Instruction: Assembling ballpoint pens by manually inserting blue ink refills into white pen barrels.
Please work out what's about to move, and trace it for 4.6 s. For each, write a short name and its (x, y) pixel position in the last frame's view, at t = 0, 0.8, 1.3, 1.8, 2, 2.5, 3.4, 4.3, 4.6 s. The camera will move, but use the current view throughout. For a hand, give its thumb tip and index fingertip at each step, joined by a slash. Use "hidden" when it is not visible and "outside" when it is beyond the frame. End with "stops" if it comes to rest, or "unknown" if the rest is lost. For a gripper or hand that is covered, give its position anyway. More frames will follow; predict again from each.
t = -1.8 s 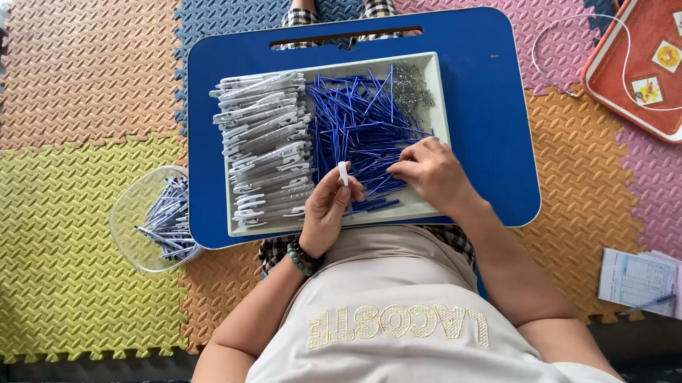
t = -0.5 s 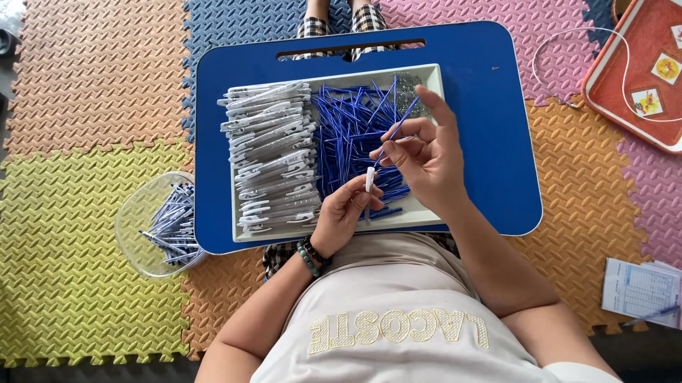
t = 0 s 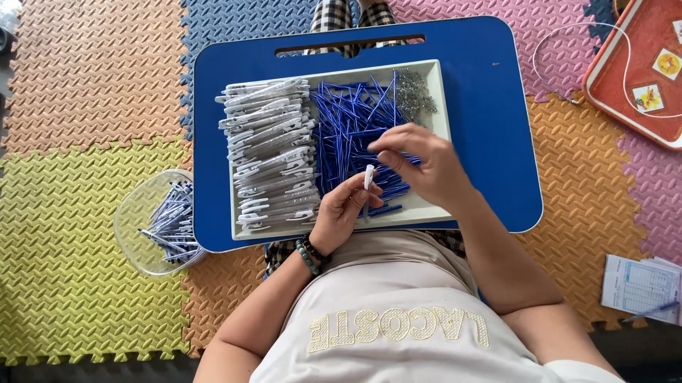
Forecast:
white pen barrel: (368, 185) (355, 184) (357, 184) (367, 185) (367, 185) (368, 185) (367, 184) (370, 170) (372, 173)
blue pen plunger: hidden hidden hidden (377, 136) (378, 137) (376, 144) (377, 154) (384, 136) (385, 138)
left hand: (363, 193)/(371, 171) (351, 186)/(360, 170) (353, 187)/(362, 171) (361, 191)/(369, 172) (363, 192)/(370, 173) (363, 193)/(371, 175) (361, 191)/(370, 173) (360, 191)/(367, 170) (364, 195)/(369, 172)
right hand: (378, 157)/(373, 149) (410, 149)/(409, 146) (365, 145)/(368, 137) (378, 147)/(374, 113) (380, 137)/(380, 114) (376, 143)/(373, 124) (378, 140)/(381, 135) (392, 118)/(386, 116) (392, 122)/(387, 119)

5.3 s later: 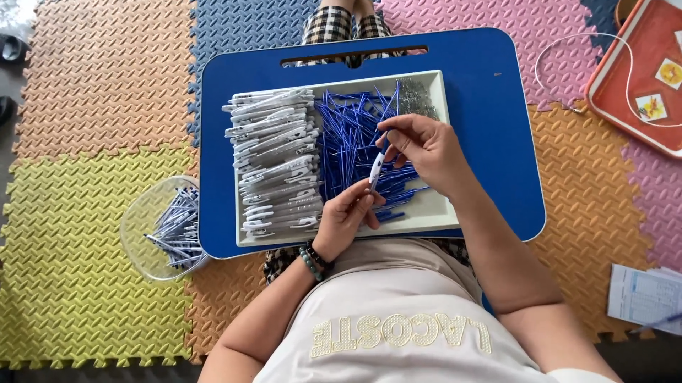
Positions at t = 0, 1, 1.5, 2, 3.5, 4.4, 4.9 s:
white pen barrel: (374, 179) (374, 179) (374, 179) (374, 176) (376, 179) (132, 175) hidden
left hand: (367, 199)/(372, 178) (366, 199)/(372, 180) (367, 199)/(371, 178) (364, 196)/(370, 177) (365, 197)/(373, 179) (154, 191)/(141, 183) (255, 175)/(255, 162)
right hand: (390, 132)/(383, 127) (391, 134)/(386, 129) (394, 133)/(388, 129) (392, 135)/(388, 135) (393, 138)/(400, 158) (427, 138)/(429, 139) (427, 137)/(426, 129)

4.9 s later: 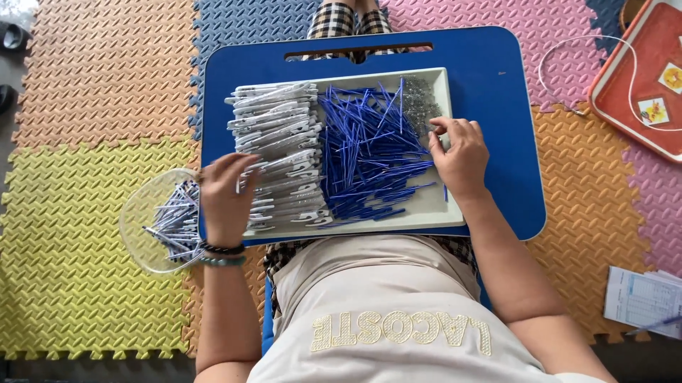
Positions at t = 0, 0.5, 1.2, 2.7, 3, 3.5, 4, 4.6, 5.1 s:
white pen barrel: hidden hidden (405, 174) (377, 191) (378, 191) (381, 193) (360, 176) (362, 184) (368, 186)
left hand: (256, 169)/(257, 156) (273, 157)/(278, 151) (373, 192)/(391, 174) (382, 202)/(386, 181) (382, 202)/(385, 178) (388, 208)/(389, 179) (367, 188)/(362, 156) (364, 190)/(357, 155) (367, 196)/(370, 169)
right hand: (431, 134)/(430, 126) (433, 132)/(429, 123) (433, 132)/(427, 123) (380, 181)/(385, 171) (385, 182)/(389, 172) (388, 184)/(385, 180) (420, 141)/(421, 141) (414, 144)/(410, 134) (397, 132)/(398, 126)

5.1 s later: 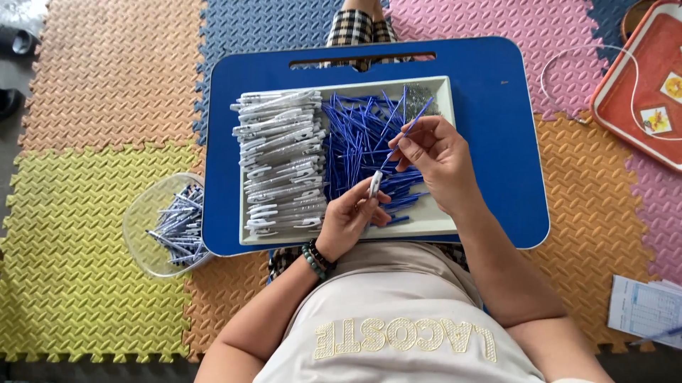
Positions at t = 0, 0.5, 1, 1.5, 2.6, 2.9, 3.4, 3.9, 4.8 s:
right hand: (403, 138)/(405, 132) (390, 159)/(404, 109) (393, 158)/(408, 98) (393, 152)/(406, 100) (392, 142)/(386, 142) (396, 141)/(393, 138) (389, 153)/(393, 150) (388, 157)/(391, 156) (393, 154)/(398, 154)

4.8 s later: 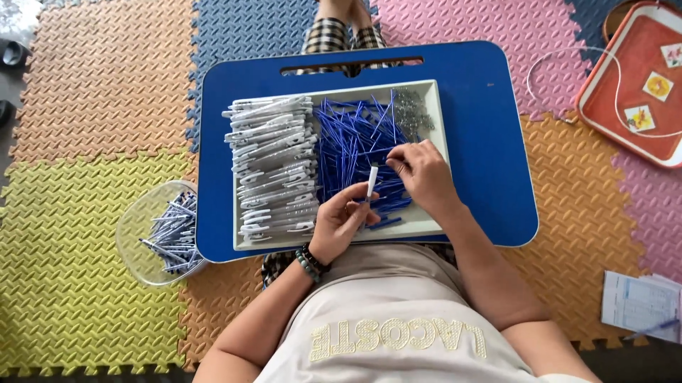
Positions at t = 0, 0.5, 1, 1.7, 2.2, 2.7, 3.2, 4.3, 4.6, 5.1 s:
white pen barrel: (370, 188) (363, 189) (371, 190) (374, 190) (373, 187) (370, 185) (369, 188) (364, 193) (361, 196) (369, 209)
blue pen plunger: hidden hidden (399, 146) (384, 154) (382, 159) (378, 160) hidden hidden hidden hidden
left hand: (365, 206)/(367, 183) (367, 201)/(366, 190) (366, 203)/(371, 182) (367, 204)/(374, 184) (363, 202)/(371, 182) (361, 201)/(369, 180) (360, 202)/(369, 182) (357, 198)/(352, 167) (357, 199)/(339, 163) (367, 212)/(365, 178)
right hand: (387, 162)/(391, 161) (377, 205)/(378, 196) (397, 150)/(402, 127) (386, 151)/(385, 136) (384, 150)/(385, 144) (384, 154)/(378, 155) (382, 158)/(378, 161) (423, 144)/(427, 144) (428, 144)/(429, 136) (437, 147)/(425, 141)

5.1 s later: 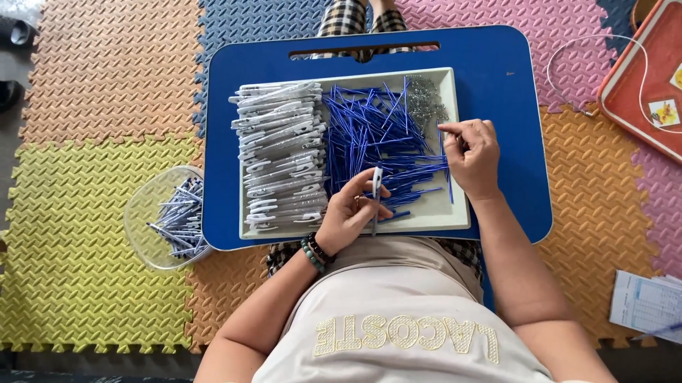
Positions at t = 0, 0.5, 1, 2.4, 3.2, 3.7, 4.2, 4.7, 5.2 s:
white pen barrel: (376, 198) (206, 146) hidden hidden hidden hidden hidden hidden hidden
white pen barrel: hidden hidden hidden (282, 121) (390, 185) (388, 191) (390, 190) (392, 187) (389, 184)
left hand: (374, 201)/(374, 166) (219, 165)/(196, 138) (170, 180)/(142, 167) (267, 149)/(250, 139) (395, 198)/(395, 178) (390, 198)/(392, 178) (391, 200)/(395, 180) (390, 195)/(396, 170) (385, 195)/(388, 165)
right hand: (450, 135)/(438, 128) (446, 134)/(446, 131) (446, 135)/(444, 132) (440, 135)/(443, 130) (395, 168)/(403, 160) (398, 179)/(399, 173) (400, 182)/(400, 174) (405, 178)/(410, 168) (398, 171)/(403, 164)

